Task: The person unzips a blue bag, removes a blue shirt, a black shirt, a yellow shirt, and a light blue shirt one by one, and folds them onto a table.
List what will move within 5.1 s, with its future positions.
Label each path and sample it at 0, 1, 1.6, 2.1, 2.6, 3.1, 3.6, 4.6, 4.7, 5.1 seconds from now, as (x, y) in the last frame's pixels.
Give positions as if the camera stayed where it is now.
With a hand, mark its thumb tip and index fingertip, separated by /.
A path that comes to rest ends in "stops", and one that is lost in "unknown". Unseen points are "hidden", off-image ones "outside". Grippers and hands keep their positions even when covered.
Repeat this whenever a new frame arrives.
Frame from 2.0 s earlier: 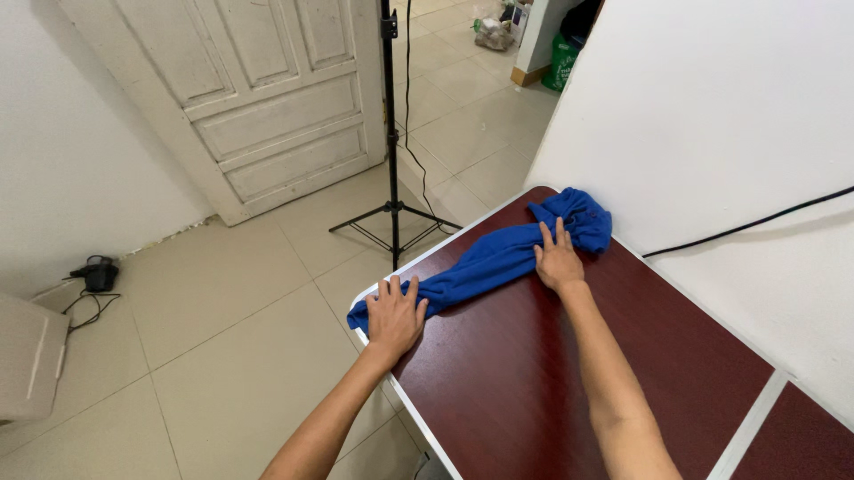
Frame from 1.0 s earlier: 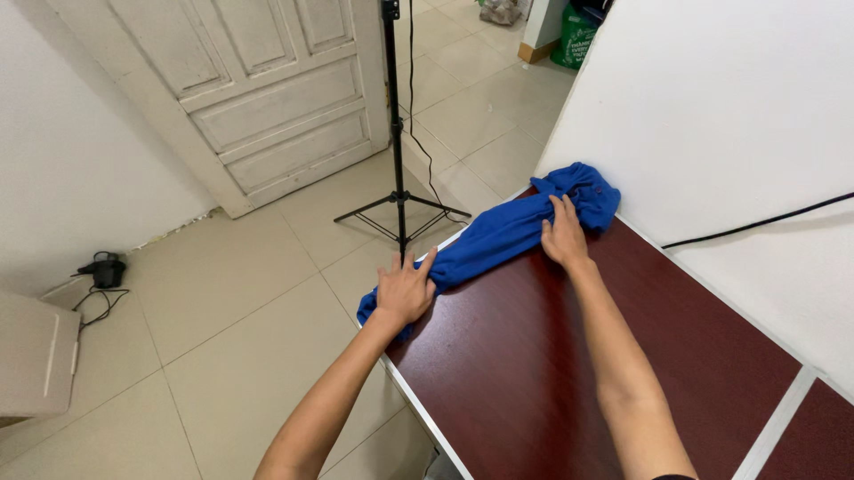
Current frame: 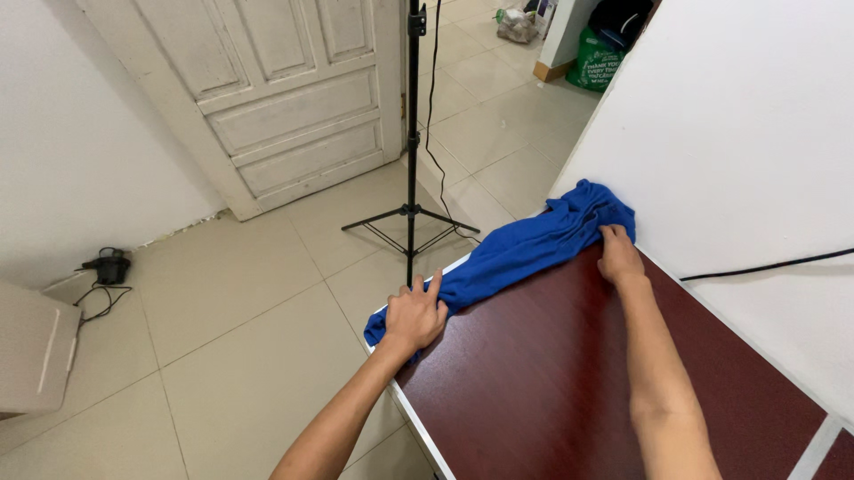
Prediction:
blue shirt: (511, 253) (499, 256) (499, 255) (510, 255) (505, 258) (497, 265) (503, 267) (506, 267) (494, 273) (494, 273)
left hand: (442, 303)/(437, 270) (427, 312)/(410, 276) (489, 291)/(489, 255) (488, 292)/(490, 259) (491, 295)/(494, 257) (453, 331)/(454, 275) (414, 343)/(418, 308) (449, 353)/(444, 330) (460, 361)/(456, 341) (487, 387)/(484, 376)
right hand: (607, 260)/(602, 227) (517, 260)/(519, 235) (515, 262)/(519, 236) (567, 229)/(575, 209) (521, 257)/(522, 236) (521, 258)/(523, 238) (525, 259)/(527, 247) (548, 333)/(551, 328) (560, 351)/(563, 347) (620, 426)/(623, 421)

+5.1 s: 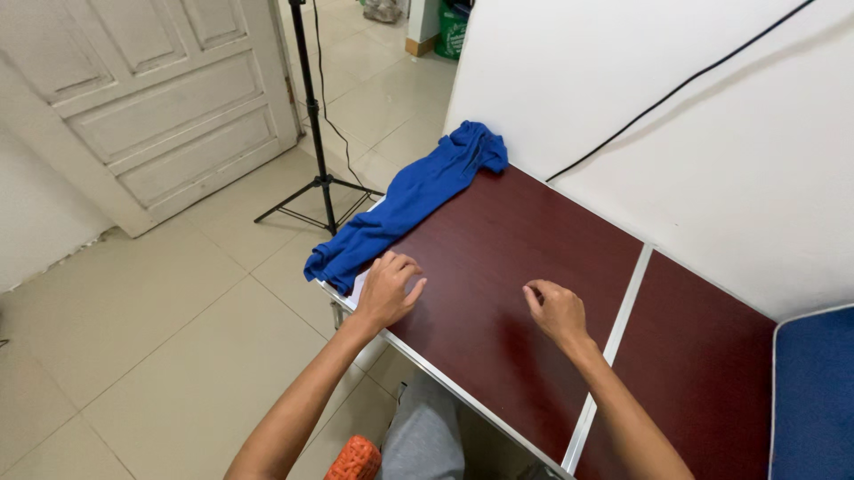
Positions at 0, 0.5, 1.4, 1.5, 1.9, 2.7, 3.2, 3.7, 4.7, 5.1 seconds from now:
left hand: (423, 281)/(418, 274) (445, 301)/(441, 297) (499, 336)/(500, 333) (514, 343)/(516, 341) (581, 370)/(584, 369) outside outside outside outside outside
right hand: (526, 288)/(528, 287) (585, 353)/(589, 350) outside outside outside outside outside outside outside outside

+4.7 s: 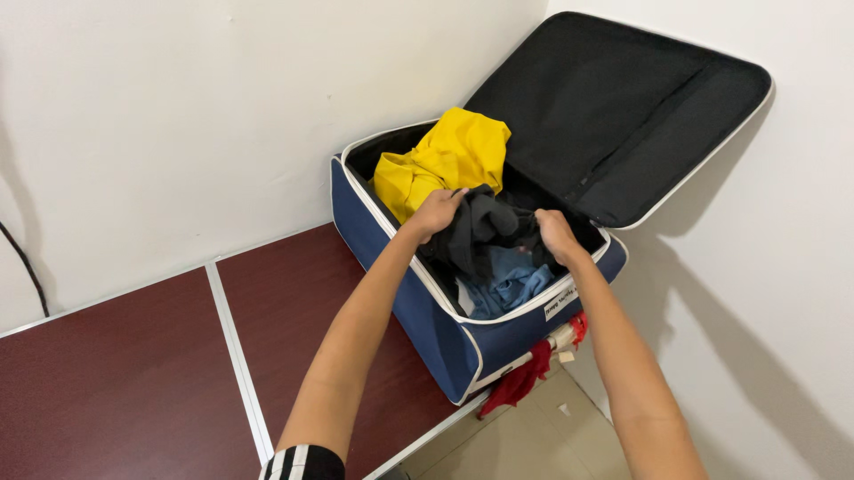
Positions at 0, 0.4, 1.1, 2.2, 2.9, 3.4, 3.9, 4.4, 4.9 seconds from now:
black shirt with white lettering: (480, 224) (503, 251) (519, 243) (484, 235) (518, 231) (487, 211) (449, 225) (418, 228) (419, 238)
left hand: (467, 191)/(464, 209) (516, 197)/(517, 206) (454, 251)/(470, 212) (466, 203)/(464, 191) (458, 243)/(455, 220) (437, 189)/(433, 185) (386, 203)/(390, 189) (326, 219)/(335, 207) (353, 250)/(350, 231)
right hand: (534, 216)/(521, 229) (531, 222)/(520, 209) (553, 233)/(551, 226) (478, 259)/(489, 225) (573, 214)/(561, 214) (514, 246)/(525, 210) (511, 259)/(513, 224) (523, 251)/(509, 228) (491, 268)/(492, 233)

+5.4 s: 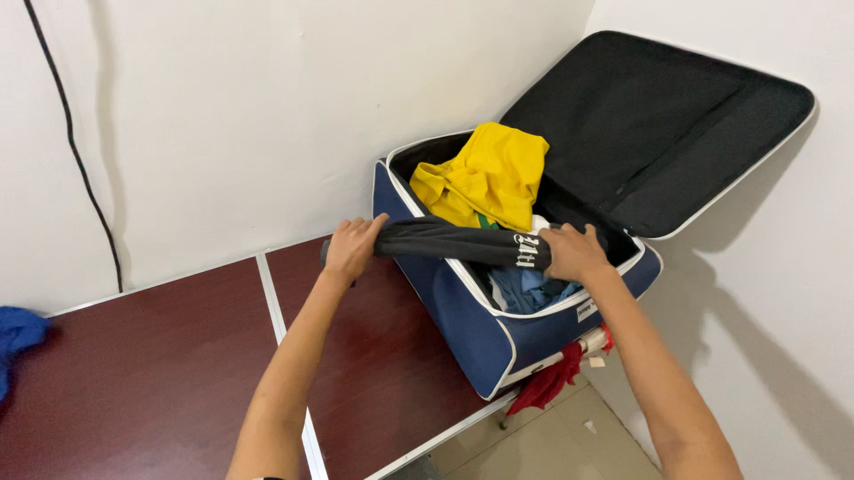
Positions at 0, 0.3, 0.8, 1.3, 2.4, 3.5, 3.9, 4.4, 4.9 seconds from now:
black shirt with white lettering: (451, 241) (452, 251) (429, 267) (383, 301) (280, 404) outside outside outside outside
left hand: (368, 243)/(381, 224) (366, 270)/(352, 261) (341, 309)/(338, 291) (278, 349)/(264, 332) (151, 457)/(127, 474) outside outside outside outside
right hand: (550, 277)/(543, 241) (549, 277)/(552, 241) (543, 270)/(532, 240) (516, 299)/(488, 260) (409, 349)/(393, 335) (309, 370)/(301, 367) (228, 376)/(227, 374) (150, 379)/(148, 370) (106, 347)/(74, 340)

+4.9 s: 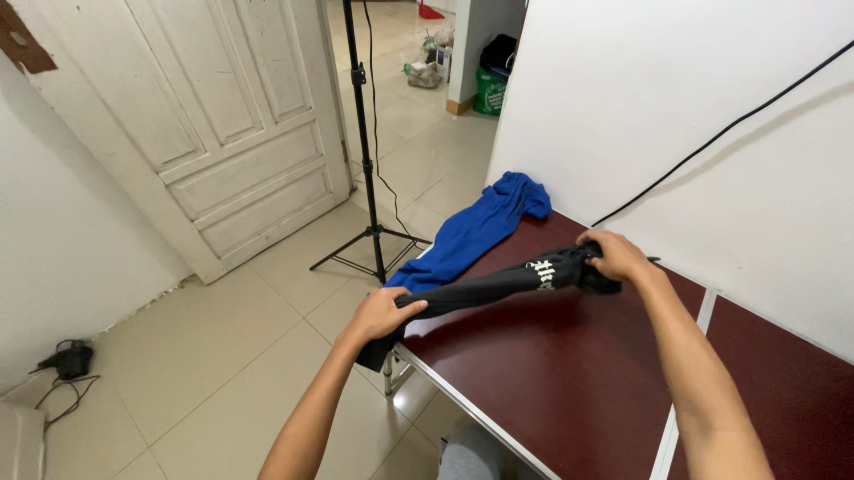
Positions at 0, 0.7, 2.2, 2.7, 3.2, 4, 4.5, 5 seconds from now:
black shirt with white lettering: (496, 285) (476, 243) (462, 250) (469, 242) (469, 242) (468, 254) stops
left hand: (424, 304)/(411, 300) (428, 277)/(406, 277) (442, 279)/(414, 261) (432, 277)/(417, 254) (439, 283)/(433, 276) (510, 360)/(507, 347) (547, 399)/(545, 390) (574, 417)/(572, 408)
right hand: (591, 264)/(580, 243) (551, 199)/(535, 183) (477, 226)/(482, 206) (463, 258)/(464, 247) (540, 324)/(539, 320) (637, 408)/(631, 398) (686, 456)/(682, 445) outside

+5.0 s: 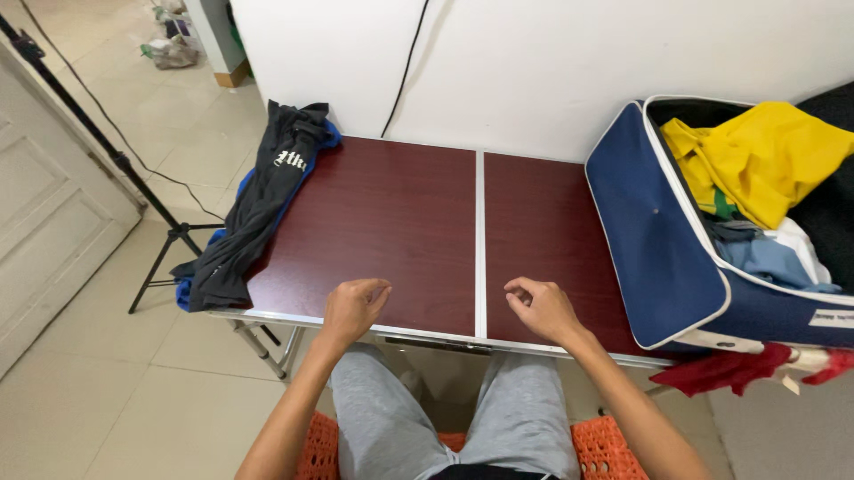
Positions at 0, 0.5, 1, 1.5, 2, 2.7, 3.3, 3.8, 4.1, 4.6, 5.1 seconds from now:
yellow shirt with green trim: (754, 160) (754, 160) (754, 160) (754, 160) (754, 160) (736, 153) (767, 169) (756, 180) (741, 175) (770, 167) (759, 177)
left hand: (389, 288)/(388, 283) (440, 272)/(441, 269) (531, 258)/(528, 254) (648, 218)/(642, 219) (710, 203)/(706, 203) (681, 218)/(686, 210) (688, 111)/(688, 106) (730, 129)/(711, 131) (693, 189)/(682, 158) (723, 141)/(715, 159) (723, 130)/(683, 134)
right hand: (511, 296)/(508, 290) (585, 315)/(584, 305) (754, 301)/(754, 295) (821, 285)/(825, 279) (760, 245)/(757, 238) (749, 223)/(762, 206) outside (744, 236)/(761, 205) (802, 198)/(804, 196) outside outside

